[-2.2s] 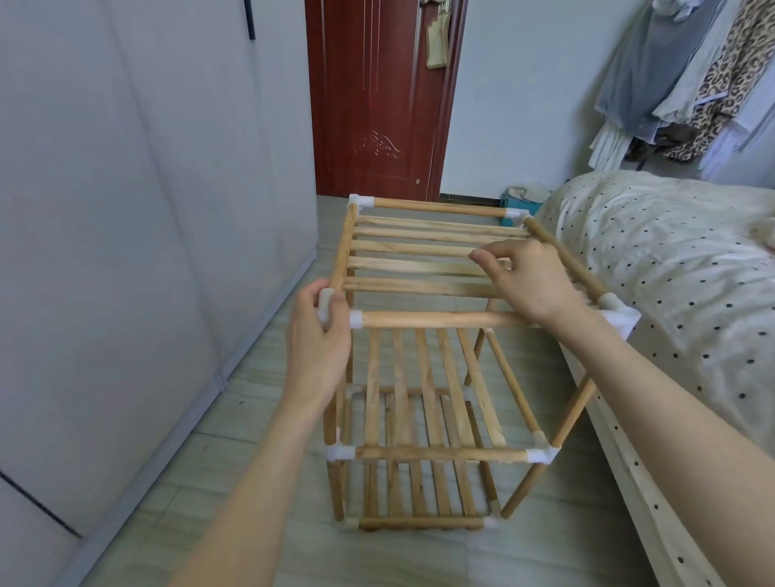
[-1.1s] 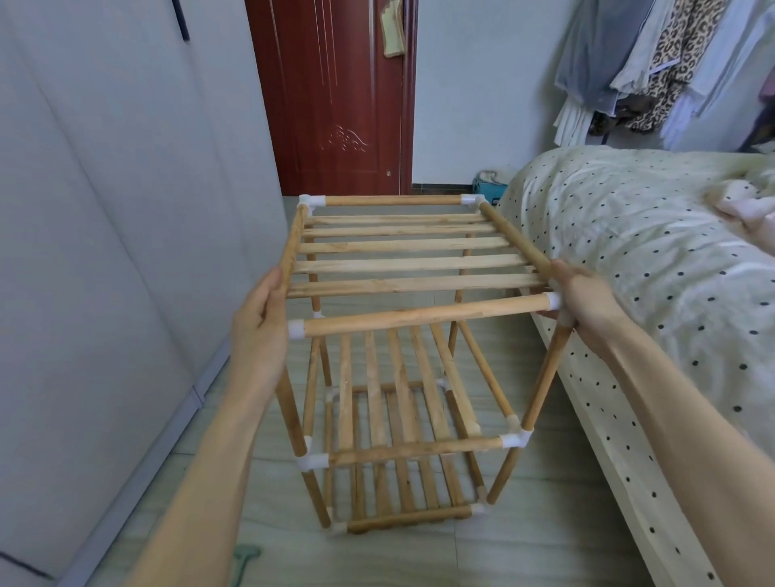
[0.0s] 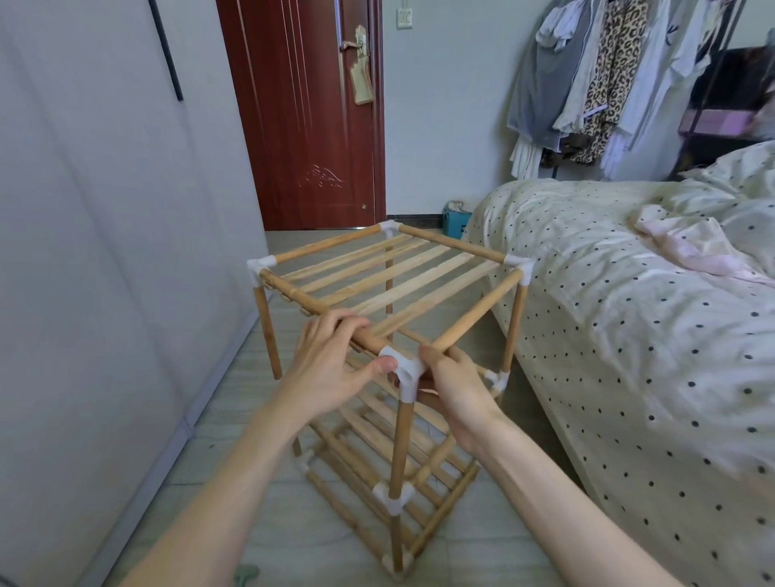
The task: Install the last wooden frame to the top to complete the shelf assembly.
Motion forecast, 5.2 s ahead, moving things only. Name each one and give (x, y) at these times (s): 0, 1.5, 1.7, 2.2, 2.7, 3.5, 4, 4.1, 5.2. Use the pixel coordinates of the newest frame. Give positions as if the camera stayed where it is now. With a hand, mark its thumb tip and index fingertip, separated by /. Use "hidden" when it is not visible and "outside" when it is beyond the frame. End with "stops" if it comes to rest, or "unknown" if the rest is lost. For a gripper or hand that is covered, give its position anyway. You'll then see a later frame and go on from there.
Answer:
three-tier wooden slatted shelf: (390, 393) (351, 386) (349, 389) (350, 390) (348, 394) (344, 396) (339, 396) (339, 398) (345, 399)
left hand: (401, 360)/(376, 321) (482, 346)/(442, 347) (479, 349)/(440, 356) (476, 341)/(442, 331) (469, 355)/(442, 355) (462, 347)/(434, 344) (458, 349)/(433, 345) (458, 349)/(431, 347) (391, 351)/(373, 345)
right hand: (419, 344)/(412, 347) (493, 329)/(473, 344) (493, 329)/(471, 336) (488, 329)/(474, 341) (492, 331)/(471, 336) (479, 331)/(459, 341) (467, 338)/(449, 361) (467, 337)/(448, 362) (470, 278)/(445, 291)

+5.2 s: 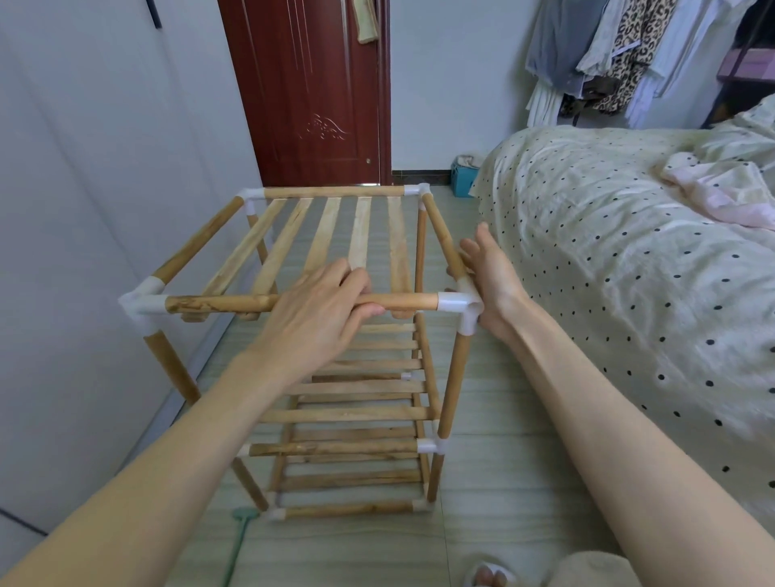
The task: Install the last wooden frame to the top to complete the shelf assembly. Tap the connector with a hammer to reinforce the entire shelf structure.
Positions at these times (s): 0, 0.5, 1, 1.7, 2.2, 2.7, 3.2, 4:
three-tier wooden slatted shelf: (339, 353) (336, 346) (337, 347) (356, 335) (353, 326) (352, 349) (352, 349) (350, 337)
small teal hammer: (236, 547) (236, 547) (236, 547) (236, 547) (236, 547) (235, 553) (244, 539) (427, 228)
left hand: (381, 301)/(364, 295) (382, 295)/(368, 301) (389, 286)/(389, 275) (211, 244)/(223, 239) (239, 395)/(239, 379) outside (241, 585)/outside (329, 304)/(329, 277)
right hand: (473, 223)/(445, 240) (445, 225)/(428, 242) (451, 261)/(448, 258) (494, 230)/(489, 245) (402, 386)/(428, 363) (325, 571)/(324, 538) (295, 551)/(299, 573) (433, 284)/(427, 295)

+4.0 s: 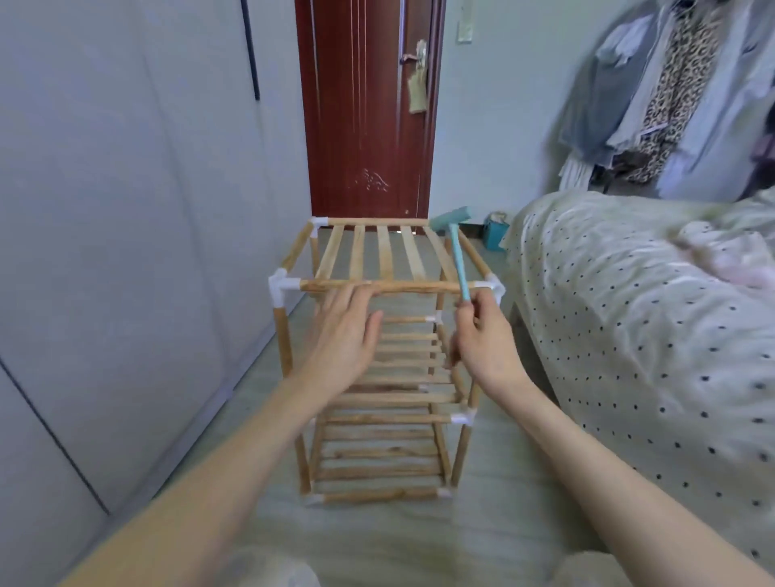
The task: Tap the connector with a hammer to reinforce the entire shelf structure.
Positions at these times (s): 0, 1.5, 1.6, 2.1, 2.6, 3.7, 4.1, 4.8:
small teal hammer: (459, 258) (547, 277) (619, 203) (601, 270) (645, 327) (554, 324) (623, 335) (500, 244)
left hand: (378, 307)/(379, 288) (380, 329)/(384, 267) (383, 328)/(384, 267) (381, 330)/(383, 269) (383, 333)/(383, 271) (382, 331)/(381, 269) (382, 333)/(382, 270) (343, 294)/(336, 289)
right hand: (460, 299)/(455, 308) (564, 310)/(566, 329) (634, 244)/(619, 261) (608, 293)/(606, 296) (592, 329)/(566, 334) (565, 347)/(550, 358) (577, 340)/(560, 349) (483, 268)/(475, 270)

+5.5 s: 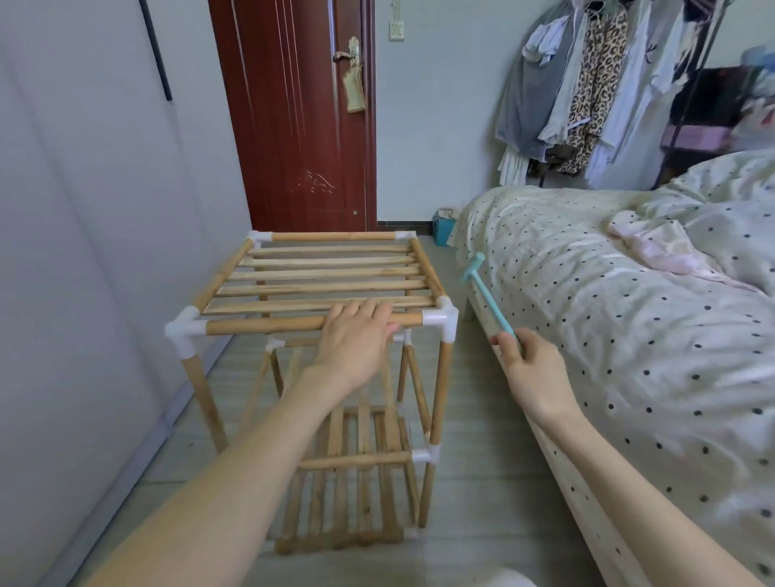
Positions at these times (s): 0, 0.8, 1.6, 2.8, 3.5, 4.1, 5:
small teal hammer: (489, 299) (477, 324) (599, 218) (571, 337) (476, 347) (562, 337) (427, 266)
left hand: (396, 316)/(393, 306) (390, 316)/(391, 307) (388, 316)/(393, 303) (385, 309)/(371, 309) (381, 312)/(373, 303) (382, 313)/(373, 305) (256, 337)/(248, 340)
right hand: (503, 328)/(490, 341) (496, 349)/(504, 374) (568, 275)/(554, 299) (534, 354)/(521, 361) (489, 364)/(478, 376) (511, 351)/(501, 360) (395, 285)/(391, 273)

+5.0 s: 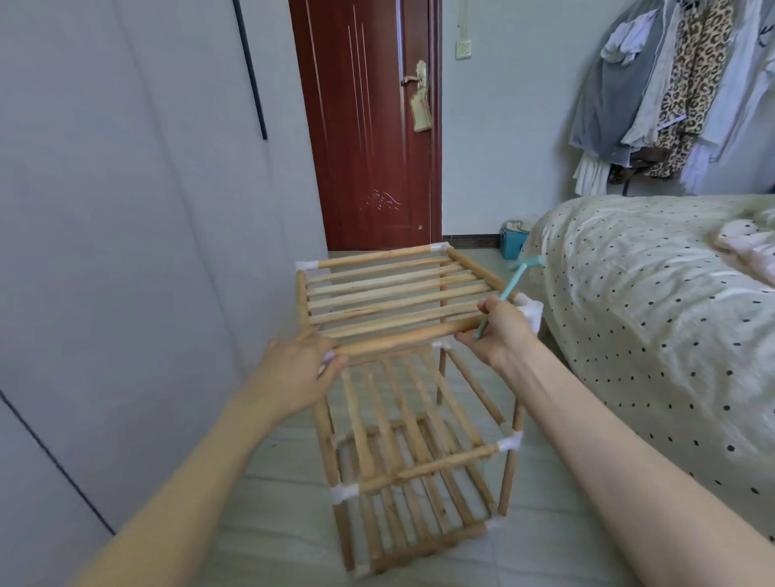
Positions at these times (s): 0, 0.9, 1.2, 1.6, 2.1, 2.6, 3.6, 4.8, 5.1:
small teal hammer: (509, 288) (563, 304) (561, 342) (613, 299) (660, 274) (717, 372) (577, 359) (586, 363) (580, 363)
left hand: (349, 353)/(338, 355) (481, 332)/(471, 310) (480, 336)/(473, 312) (476, 337)/(472, 311) (470, 363)/(474, 309) (412, 369)/(432, 319) (430, 351)/(439, 332) stops
right hand: (475, 306)/(472, 295) (595, 317)/(586, 341) (585, 367)/(595, 391) (624, 323)/(624, 364) (632, 323)/(617, 350) (666, 385)/(647, 400) (600, 385)/(592, 408) (594, 399)/(579, 408) (592, 402)/(574, 406)

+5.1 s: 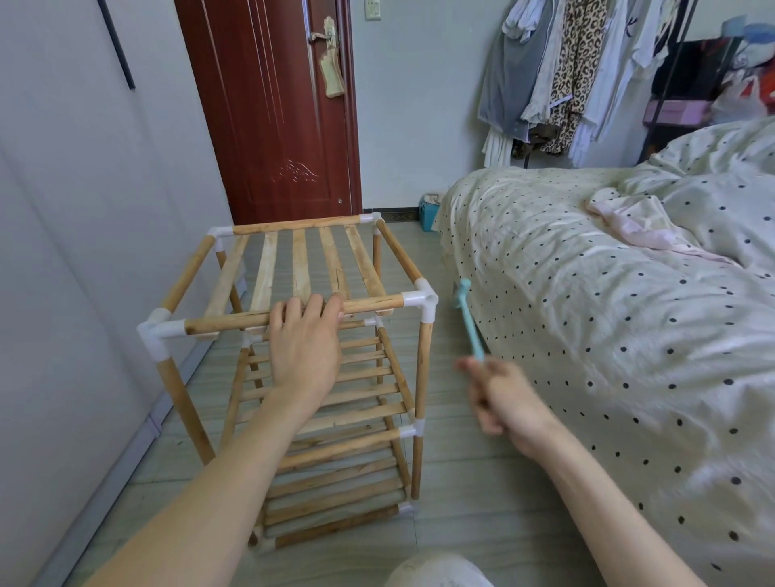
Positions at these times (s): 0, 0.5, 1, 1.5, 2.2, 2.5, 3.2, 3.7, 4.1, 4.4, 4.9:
three-tier wooden slatted shelf: (312, 373) (314, 374) (318, 383) (298, 392) (303, 370) (302, 371) (302, 368) (310, 353) (311, 348) stops
small teal hammer: (470, 322) (496, 303) (434, 290) (350, 266) (496, 241) (505, 229) (432, 305) (470, 412) (458, 425) (474, 393) (426, 413)
left hand: (329, 319)/(334, 303) (330, 316)/(335, 303) (326, 285)/(344, 278) (223, 344)/(228, 305) (349, 311)/(345, 277) (340, 307)/(345, 279) (338, 308)/(343, 288) (336, 400)/(341, 360) (334, 427)/(328, 411) (349, 404)/(344, 388) (334, 436)/(336, 397)
right hand: (480, 357)/(466, 363) (493, 337)/(482, 346) (431, 322)/(412, 327) (338, 299)/(321, 300) (474, 296)/(454, 331) (475, 286)/(467, 334) (453, 335)/(456, 374) (472, 440)/(454, 455) (462, 454)/(447, 457) (479, 412)/(464, 420) (440, 430)/(431, 442)

